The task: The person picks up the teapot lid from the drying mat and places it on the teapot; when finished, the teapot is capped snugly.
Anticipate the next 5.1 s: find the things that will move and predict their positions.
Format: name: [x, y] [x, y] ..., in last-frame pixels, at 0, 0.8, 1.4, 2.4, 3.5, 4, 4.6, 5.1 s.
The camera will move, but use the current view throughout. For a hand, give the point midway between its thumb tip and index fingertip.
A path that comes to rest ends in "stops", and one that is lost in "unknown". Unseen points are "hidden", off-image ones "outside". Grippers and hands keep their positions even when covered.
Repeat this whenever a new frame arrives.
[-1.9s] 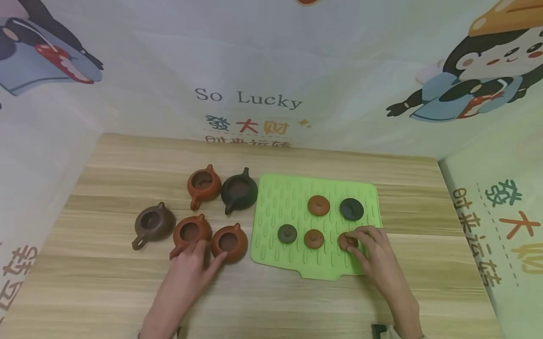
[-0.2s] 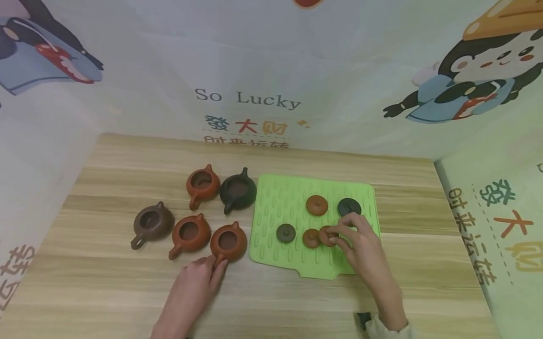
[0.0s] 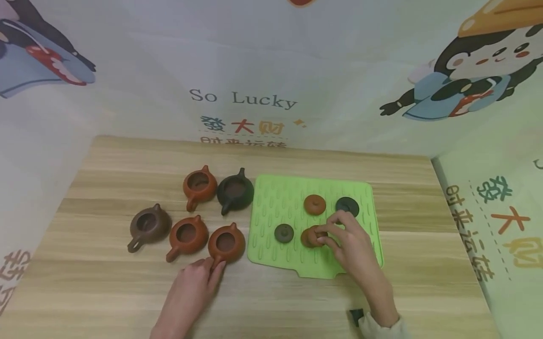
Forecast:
reddish-brown teapot lid: [317, 235] [282, 236] [261, 235] [235, 237] [226, 240] hidden hidden [225, 242]
left hand: [217, 262] [217, 262] [217, 263] [217, 262] [217, 262] [217, 261] [217, 261] [206, 254]
right hand: [308, 231] [274, 233] [252, 231] [230, 230] [219, 235] [221, 234] [223, 233] [244, 232]

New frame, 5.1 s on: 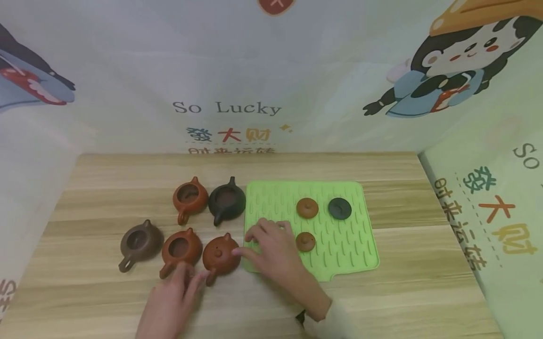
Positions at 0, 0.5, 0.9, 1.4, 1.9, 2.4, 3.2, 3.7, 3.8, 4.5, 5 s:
reddish-brown teapot lid: [305, 242] [305, 242] [305, 243] [305, 242] [304, 245] [289, 242] [243, 241] [220, 243] [213, 243] [184, 245] [178, 248]
left hand: [200, 266] [165, 253] [172, 265] stops
right hand: [237, 241] [291, 235] [295, 236] [293, 236] [293, 238] [277, 237] [234, 236] [210, 240] [206, 240] [177, 237] [169, 241]

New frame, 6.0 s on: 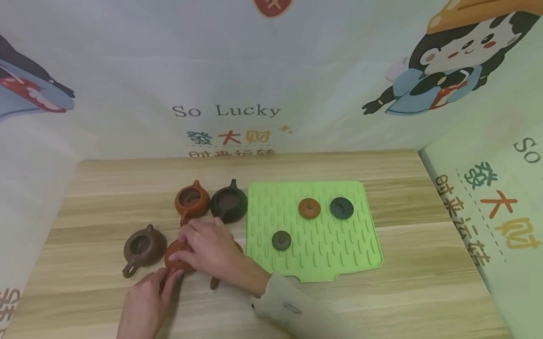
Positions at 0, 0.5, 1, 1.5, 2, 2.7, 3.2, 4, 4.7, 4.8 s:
gray-brown teapot lid: [282, 240] [282, 240] [281, 241] [281, 242] [277, 240] [227, 238] [196, 243] [152, 243] [140, 246] [140, 246]
left hand: [178, 266] [130, 253] [135, 256] stops
right hand: [181, 243] [257, 227] [272, 238] [272, 236] [268, 236] [220, 236] [189, 240] [151, 239] [138, 239] [138, 239]

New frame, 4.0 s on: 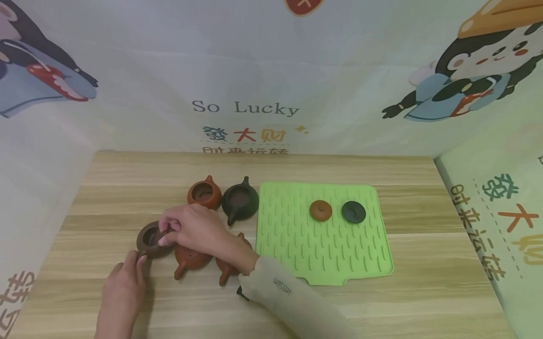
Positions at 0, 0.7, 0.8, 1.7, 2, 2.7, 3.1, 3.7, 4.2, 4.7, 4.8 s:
gray-brown teapot lid: [165, 236] [151, 238] stops
left hand: [145, 248] [145, 250] [145, 251] [146, 250] [146, 251] [146, 249] [145, 248] [208, 215] [229, 212] stops
right hand: [164, 232] [150, 231] [150, 231] [150, 233] [150, 233] [167, 214] [281, 186] [351, 199] [350, 204] [341, 210] [341, 212]

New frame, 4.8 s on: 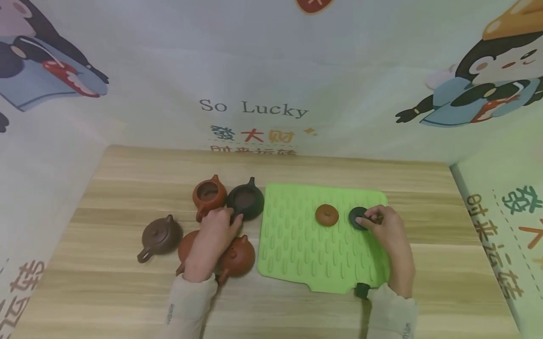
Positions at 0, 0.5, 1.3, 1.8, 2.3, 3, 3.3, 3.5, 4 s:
black teapot lid: [361, 218] [358, 213] [295, 215] [276, 210] [256, 203] [244, 201] stops
right hand: [348, 217] [346, 212] [287, 212] [269, 207] [251, 199] [241, 196] [239, 195] [240, 194] [242, 192]

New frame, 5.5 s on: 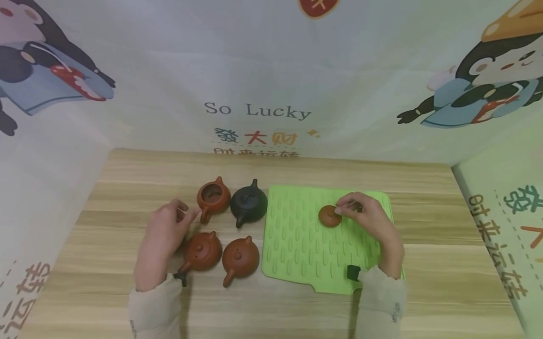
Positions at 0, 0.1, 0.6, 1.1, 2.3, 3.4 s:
reddish-brown teapot lid: [330, 217] [330, 217] [330, 217] [329, 216] [277, 207] [223, 190]
left hand: [194, 208] [195, 210] [206, 220] [204, 215] stops
right hand: [326, 206] [321, 207] [318, 211] [318, 212] [270, 205] [217, 188]

